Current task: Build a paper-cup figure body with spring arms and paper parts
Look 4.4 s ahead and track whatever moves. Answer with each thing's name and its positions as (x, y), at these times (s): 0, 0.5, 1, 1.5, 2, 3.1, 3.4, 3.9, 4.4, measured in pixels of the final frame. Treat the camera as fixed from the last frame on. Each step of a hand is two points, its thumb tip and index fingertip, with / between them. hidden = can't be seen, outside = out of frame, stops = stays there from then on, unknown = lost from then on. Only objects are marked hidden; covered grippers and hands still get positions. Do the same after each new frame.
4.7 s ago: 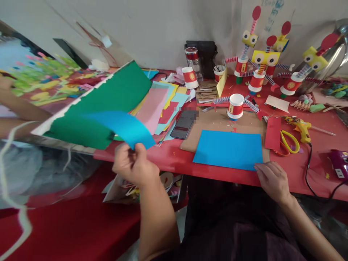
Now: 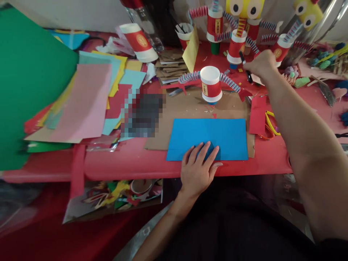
black pen: hidden (282, 99) (267, 155) (289, 148) (259, 159) (254, 159) stops

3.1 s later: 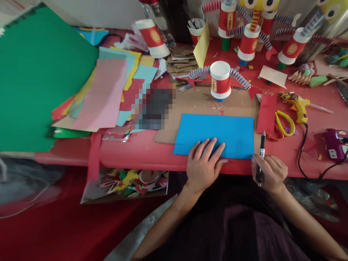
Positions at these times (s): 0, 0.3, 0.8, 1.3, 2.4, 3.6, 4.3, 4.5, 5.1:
black pen: (261, 159) (262, 158) (261, 157) (261, 159) (237, 110) (197, 116) (198, 119) (204, 121) (243, 130)
right hand: (254, 159)/(250, 157) (254, 158)/(250, 156) (254, 158)/(250, 158) (254, 158)/(250, 158) (228, 107)/(229, 110) (189, 116)/(189, 119) (192, 120)/(191, 124) (198, 122)/(197, 126) (236, 130)/(234, 132)

